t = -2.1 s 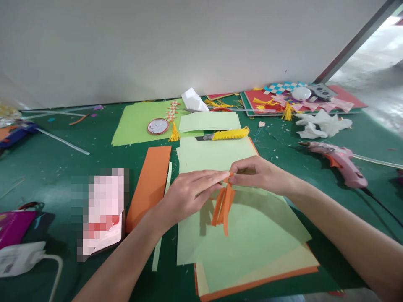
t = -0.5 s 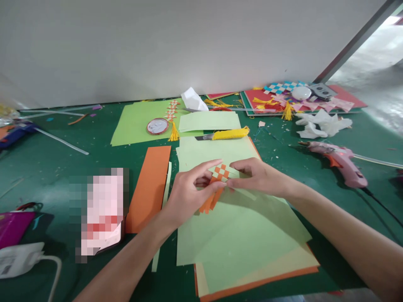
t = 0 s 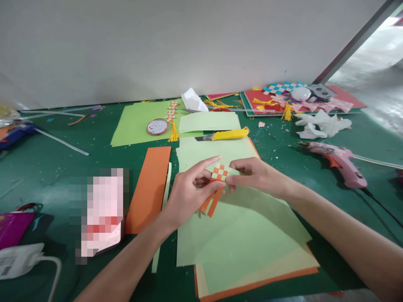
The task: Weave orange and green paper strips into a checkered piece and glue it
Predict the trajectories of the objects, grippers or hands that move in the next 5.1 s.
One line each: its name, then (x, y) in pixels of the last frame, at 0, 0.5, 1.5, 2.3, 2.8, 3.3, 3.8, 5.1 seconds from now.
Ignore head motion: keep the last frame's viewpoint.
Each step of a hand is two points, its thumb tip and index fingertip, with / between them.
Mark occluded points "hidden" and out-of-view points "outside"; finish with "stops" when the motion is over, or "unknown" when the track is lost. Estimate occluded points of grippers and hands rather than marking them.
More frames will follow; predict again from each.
left hand: (226, 184)/(221, 157) (227, 187)/(225, 166) (224, 180)/(217, 159) (219, 176)/(217, 177) (218, 177)/(219, 183) (221, 180)/(222, 182) (222, 179)/(221, 176) (222, 179)/(220, 170)
right hand: (225, 180)/(233, 188) (225, 182)/(228, 188) (223, 175)/(233, 187) (223, 175)/(226, 181) (223, 176)/(226, 184) (225, 174)/(227, 181) (225, 171)/(228, 178) (227, 166)/(232, 175)

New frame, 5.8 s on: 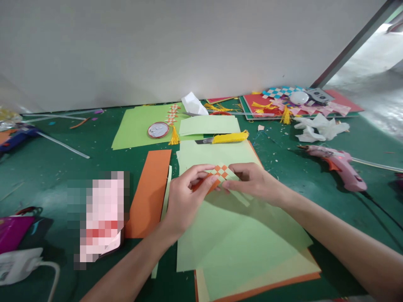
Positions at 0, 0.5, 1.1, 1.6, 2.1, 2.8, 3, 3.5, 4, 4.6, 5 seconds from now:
orange and green woven paper strips: (222, 177) (222, 177) (221, 185) (220, 185) (216, 180) (217, 182) (218, 182) (218, 182) (214, 178) (224, 191) (227, 197)
left hand: (217, 176)/(216, 169) (217, 177)/(217, 170) (219, 176)/(220, 184) (219, 175)/(221, 183) (210, 168)/(213, 176) (214, 170)/(217, 178) (214, 171)/(216, 178) (214, 171)/(216, 177) (208, 170)/(210, 173) (221, 187)/(221, 184) (226, 195)/(223, 190)
right hand: (220, 183)/(230, 189) (225, 177)/(231, 183) (229, 176)/(227, 185) (231, 177)/(223, 180) (226, 192)/(223, 193) (219, 198)/(226, 203) (219, 198)/(223, 204) (214, 196)/(224, 204) (217, 189)/(226, 196) (228, 184)/(230, 196) (227, 184)/(230, 195)

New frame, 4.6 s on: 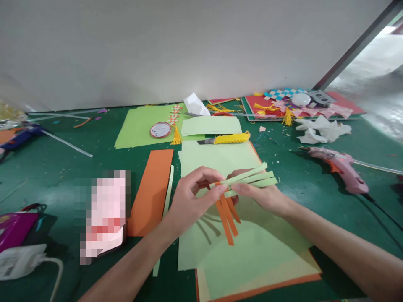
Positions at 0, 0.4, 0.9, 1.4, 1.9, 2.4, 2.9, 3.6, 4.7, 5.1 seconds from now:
orange and green woven paper strips: (226, 190) (229, 196) (229, 198) (230, 198) (230, 199) (229, 197) (229, 184) (225, 181) (234, 181) (234, 182)
left hand: (224, 186)/(224, 183) (229, 195)/(226, 189) (231, 195)/(221, 193) (229, 203)/(228, 198) (226, 201)/(226, 203) (226, 198)/(221, 201) (234, 190)/(227, 187) (216, 175)/(219, 173) (222, 196)/(232, 178) (223, 194)/(234, 181)
right hand: (230, 184)/(232, 195) (230, 183)/(232, 195) (230, 185)/(232, 197) (232, 193)/(231, 199) (230, 195)/(230, 202) (228, 192)/(229, 199) (232, 168)/(236, 182) (227, 180)/(237, 191) (233, 177)/(238, 181) (232, 177)/(237, 182)

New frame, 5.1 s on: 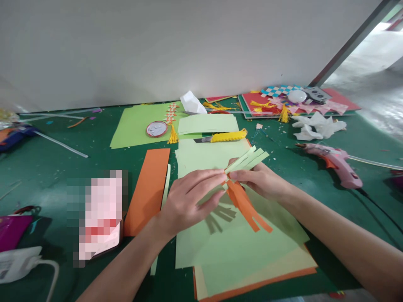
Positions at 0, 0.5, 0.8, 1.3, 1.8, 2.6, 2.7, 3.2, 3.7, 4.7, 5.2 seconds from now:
orange and green woven paper strips: (230, 180) (228, 178) (224, 177) (224, 177) (221, 176) (221, 174) (223, 176) stops
left hand: (219, 192)/(229, 179) (219, 190)/(224, 171) (220, 183)/(217, 194) (218, 183)/(215, 194) (215, 180)/(210, 192) (216, 175)/(213, 188) (220, 178)/(215, 191) (219, 187)/(222, 172) (216, 187)/(224, 172) (220, 178)/(217, 191) (221, 180)/(216, 194)
right hand: (228, 175)/(233, 180) (229, 173)/(235, 178) (226, 174)/(228, 179) (224, 176)/(230, 182) (222, 182)/(218, 182) (232, 156)/(228, 171) (229, 166)/(222, 183) (223, 172)/(219, 172) (224, 170)/(216, 171) (222, 174)/(220, 178) (224, 170)/(223, 179)

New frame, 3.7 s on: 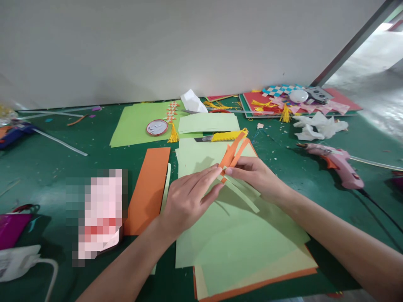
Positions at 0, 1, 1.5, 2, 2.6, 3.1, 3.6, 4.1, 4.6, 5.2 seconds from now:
orange and green woven paper strips: (227, 173) (224, 174) (225, 173) (229, 182) (228, 183) (226, 178) (222, 174) (230, 183) (239, 186) (235, 173)
left hand: (217, 186)/(226, 171) (221, 178)/(217, 191) (222, 179)/(217, 193) (232, 201)/(226, 180) (230, 200)/(225, 182) (216, 180)/(213, 191) (222, 181)/(215, 195) (229, 186)/(219, 202) (232, 191)/(220, 207) (238, 179)/(226, 189)
right hand: (226, 170)/(217, 170) (224, 173)/(221, 178) (225, 169)/(224, 179) (227, 183)/(225, 186) (226, 183)/(222, 185) (222, 179)/(221, 184) (220, 178)/(233, 189) (241, 200)/(258, 210) (262, 192)/(251, 190) (284, 274)/(270, 275)

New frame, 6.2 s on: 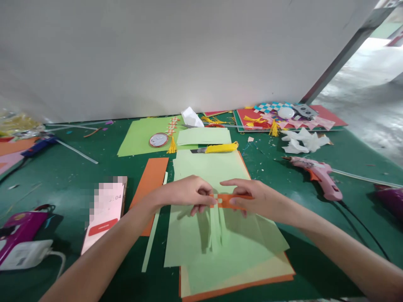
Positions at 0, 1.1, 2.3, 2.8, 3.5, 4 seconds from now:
left hand: (220, 205)/(206, 210) (213, 206)/(217, 201) stops
right hand: (229, 200)/(218, 187) (227, 208)/(226, 209) (226, 205)/(227, 208) (231, 203)/(226, 204) (232, 201)/(223, 198) (229, 201)/(226, 200)

